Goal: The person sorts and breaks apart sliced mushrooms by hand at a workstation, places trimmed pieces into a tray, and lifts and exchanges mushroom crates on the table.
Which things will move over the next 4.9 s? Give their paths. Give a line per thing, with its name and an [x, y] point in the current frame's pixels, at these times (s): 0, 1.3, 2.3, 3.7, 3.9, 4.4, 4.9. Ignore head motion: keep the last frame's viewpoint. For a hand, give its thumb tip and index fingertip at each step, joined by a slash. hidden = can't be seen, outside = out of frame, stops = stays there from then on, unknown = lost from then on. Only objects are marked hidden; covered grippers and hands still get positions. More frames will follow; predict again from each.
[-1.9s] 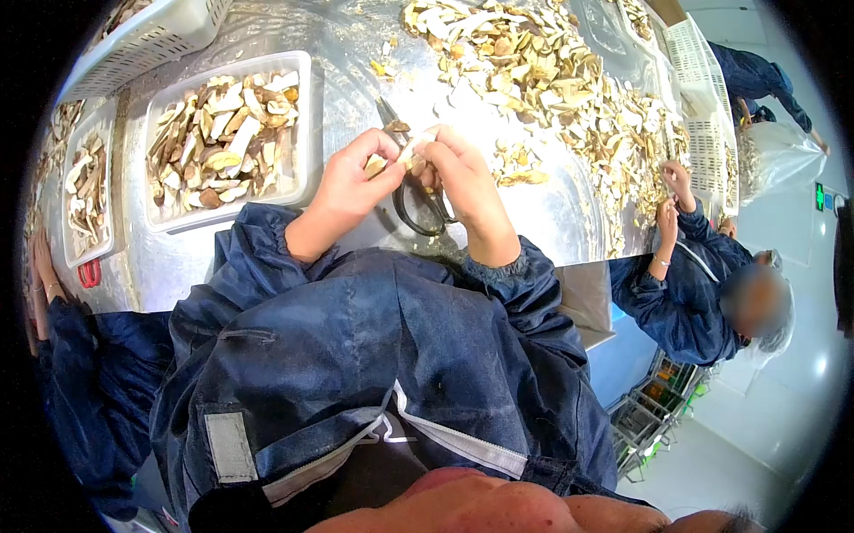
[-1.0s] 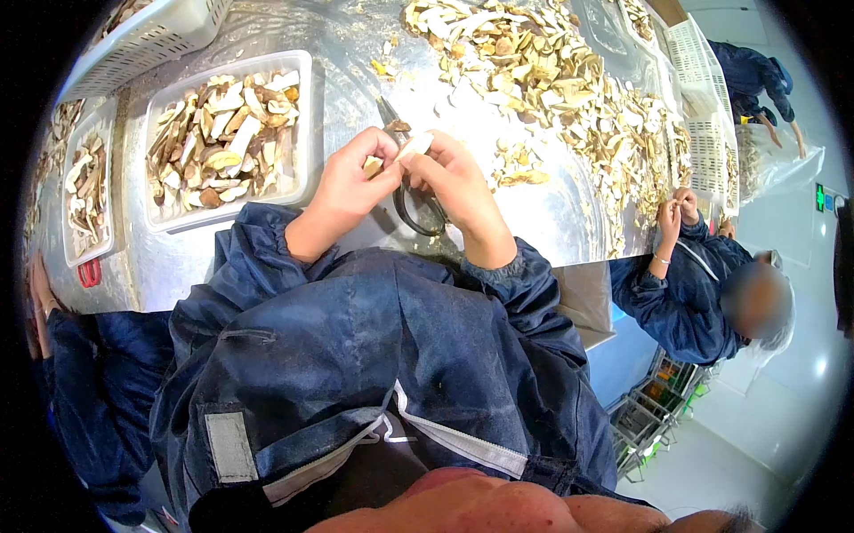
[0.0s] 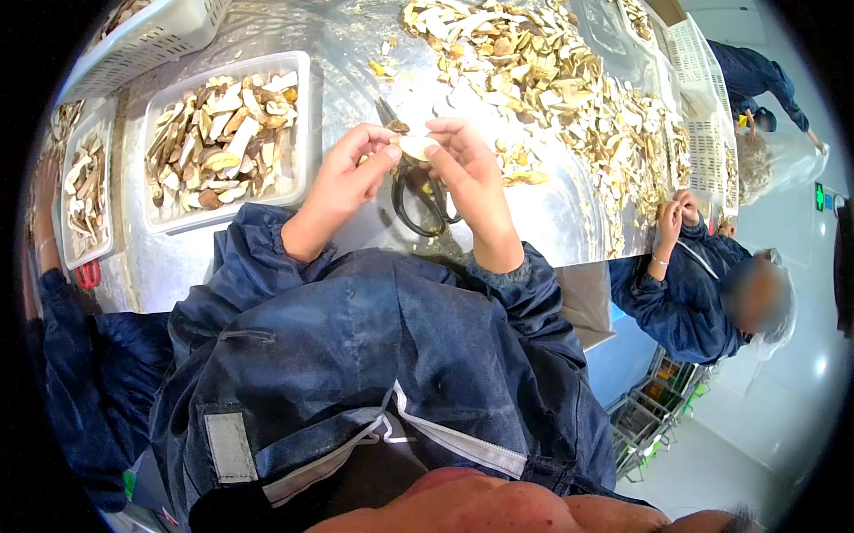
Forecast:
pale mushroom slice: [418, 147] [406, 154] [402, 154] [379, 149] hidden hidden hidden
left hand: [393, 153]/[396, 147] [400, 160]/[398, 149] [394, 167]/[401, 141] [389, 152]/[395, 153] [384, 146]/[390, 155] [385, 152]/[410, 143] [375, 141]/[400, 146]
right hand: [428, 147]/[429, 125] [413, 168]/[414, 161] [410, 168]/[410, 167] [512, 110]/[523, 98] [502, 126]/[508, 122] [417, 190]/[426, 182] [522, 161]/[525, 161]

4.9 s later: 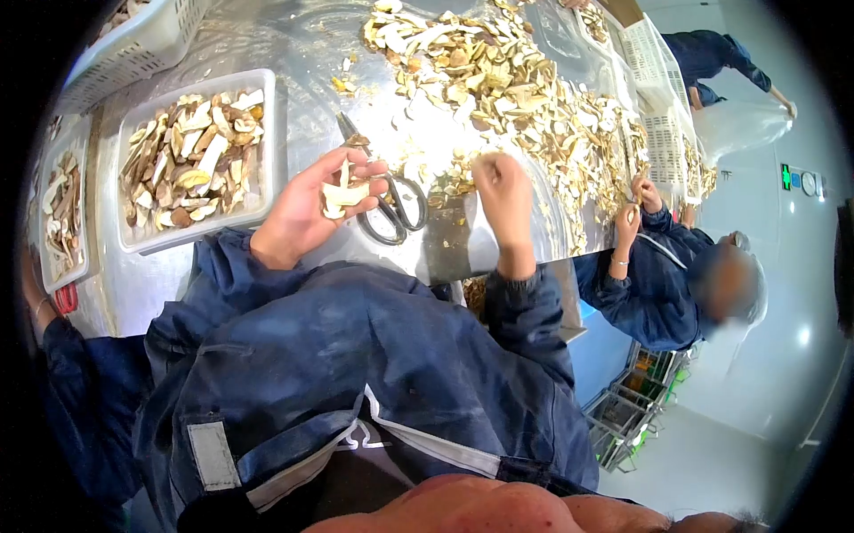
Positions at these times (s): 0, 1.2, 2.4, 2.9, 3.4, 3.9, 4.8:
handful of mushroom slices: [343, 195] [349, 211] stops
left hand: [338, 154]/[362, 158] [353, 170]/[378, 170] [354, 165]/[379, 180] [341, 152]/[375, 167] [348, 161]/[369, 172] [349, 168]/[372, 172] [352, 166]/[377, 177]
right hand: [479, 166]/[482, 166] [436, 131]/[451, 122] [468, 150]/[471, 149] [430, 150]/[437, 135] [492, 127]/[498, 124] [476, 139]/[476, 141] [443, 139]/[438, 136]

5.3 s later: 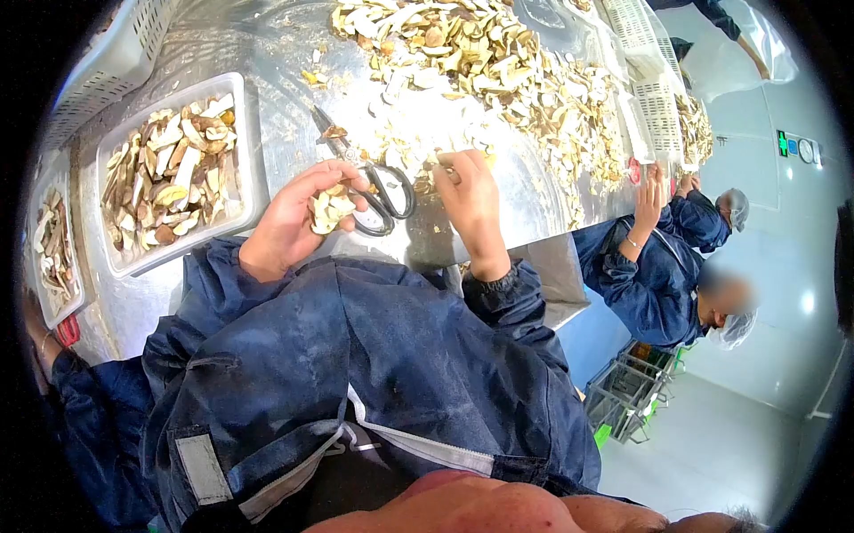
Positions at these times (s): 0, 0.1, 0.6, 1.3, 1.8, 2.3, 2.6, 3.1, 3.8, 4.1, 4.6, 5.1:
handful of mushroom slices: [331, 208] [331, 209] [328, 206] [331, 207] [330, 211] [334, 207] [328, 204] [177, 169] hidden hidden hidden hidden
yellow-brown mushroom slice: hidden hidden hidden [422, 136] [361, 161] [353, 162] [397, 160] hidden hidden hidden hidden hidden
small white mushroom slice: hidden hidden hidden hidden hidden hidden hidden hidden [452, 123] [377, 155] [353, 158] [345, 165]
left hand: [330, 172]/[354, 174] [332, 175]/[354, 175] [332, 171]/[344, 177] [336, 170]/[352, 173] [342, 170]/[354, 170] [338, 164]/[354, 172] [331, 161]/[348, 171] [153, 152]/[169, 144] [231, 152]/[229, 118] [361, 164]/[369, 150] [349, 159]/[360, 150] [332, 158]/[349, 155]
right hand: [440, 169]/[444, 163] [455, 175]/[458, 172] [452, 102]/[459, 98] [419, 140]/[428, 133] [354, 172]/[352, 159] [362, 164]/[350, 163] [398, 160]/[389, 149] [464, 94]/[471, 85] [448, 127]/[453, 126] [391, 162]/[403, 148] [366, 161]/[364, 153] [428, 147]/[434, 134]

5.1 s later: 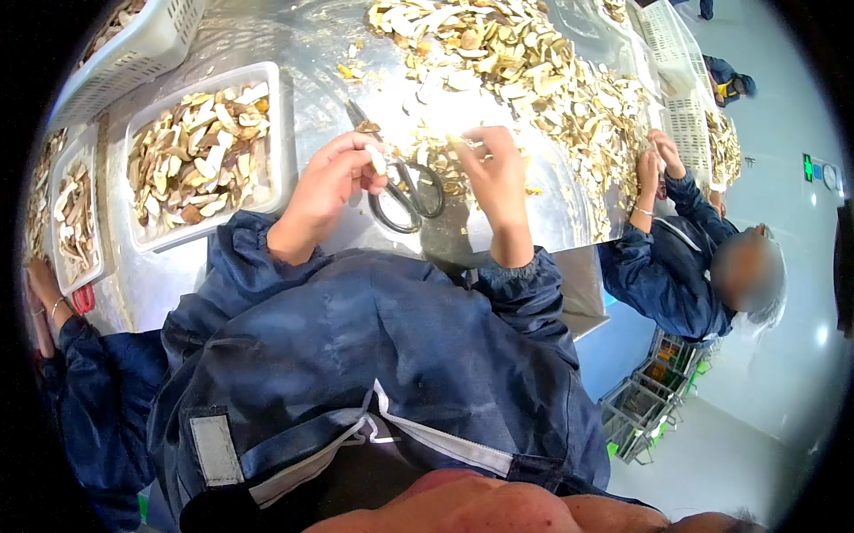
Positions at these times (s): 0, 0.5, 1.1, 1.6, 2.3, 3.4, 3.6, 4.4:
small white mushroom slice: [376, 160] [368, 164] [361, 168] [360, 171] hidden hidden hidden hidden
handful of white mushroom slices: hidden hidden [464, 114] [458, 119] [380, 175] [349, 184] stops
left hand: [364, 152]/[381, 151] [356, 145]/[373, 157] [359, 146]/[371, 155] [362, 151]/[371, 157] [371, 148]/[397, 161] [359, 148]/[377, 159] [358, 147]/[379, 156] [358, 145]/[381, 151]
right hand: [460, 149]/[466, 136] [468, 89]/[473, 74] [474, 119]/[470, 107] [456, 133]/[464, 116] [423, 146]/[415, 147] [444, 66]/[446, 60] [440, 80]/[445, 79] [421, 96]/[425, 88]

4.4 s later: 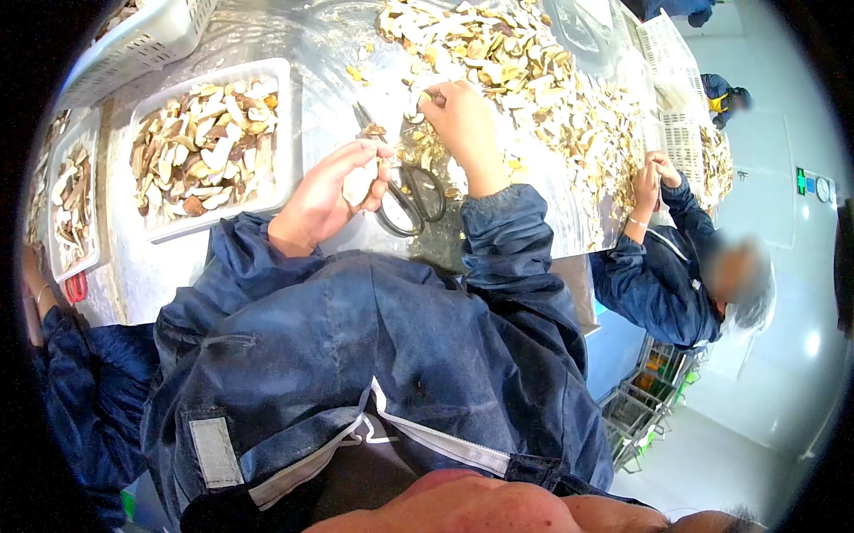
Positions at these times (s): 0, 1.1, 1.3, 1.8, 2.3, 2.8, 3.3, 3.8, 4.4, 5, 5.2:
handful of white mushroom slices: [359, 184] [355, 179] [351, 172] [350, 166] [342, 165] stops
left hand: [368, 146]/[389, 153] [363, 142]/[377, 154] [357, 136]/[376, 145] [346, 127]/[374, 132] [339, 131]/[363, 131] [314, 115]/[355, 116] [319, 116]/[358, 115] [333, 125]/[360, 125] stops
right hand: [428, 102]/[432, 94] [457, 99]/[464, 96] [424, 52]/[437, 44] [399, 100]/[389, 98] [413, 69]/[423, 69] [390, 56]/[409, 59] [374, 86]/[378, 92] [420, 63]/[437, 67] [371, 128]/[373, 132] [400, 51]/[423, 48] [414, 71]/[425, 72]

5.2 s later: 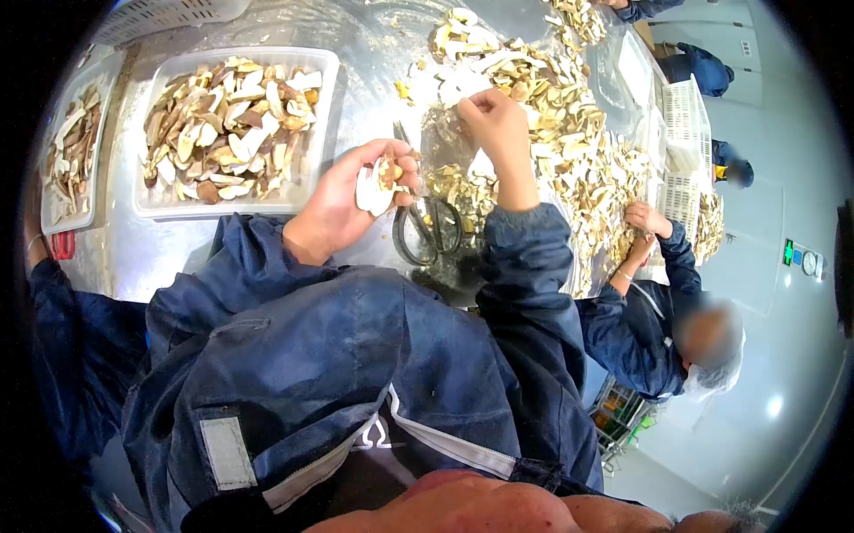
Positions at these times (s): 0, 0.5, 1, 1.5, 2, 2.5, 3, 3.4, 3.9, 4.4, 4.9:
handful of white mushroom slices: [378, 185] [377, 185] [380, 187] [380, 187] [385, 202] [391, 216] [391, 218] [392, 219] [391, 219] [391, 224] hidden
yellow mushroom slice: hidden hidden hidden [452, 72] [425, 163] [425, 178] [430, 177] [431, 181] [425, 182] [430, 190] hidden
left hand: [376, 145]/[406, 150] [373, 144]/[405, 147] [373, 144]/[410, 149] [379, 146]/[408, 151] [400, 161]/[417, 159] [413, 181]/[420, 175] [416, 189]/[420, 182] [417, 189]/[418, 181] [417, 193]/[421, 180] [420, 202]/[423, 189] [252, 134]/[248, 114]
right hand: [463, 103]/[471, 106] [445, 102]/[455, 105] [465, 34]/[475, 28] [452, 78]/[453, 58] [433, 170]/[411, 150] [433, 177]/[426, 179] [427, 184]/[425, 185] [432, 180]/[426, 183] [445, 189]/[449, 181] [453, 185]/[449, 185] [479, 221]/[476, 213]

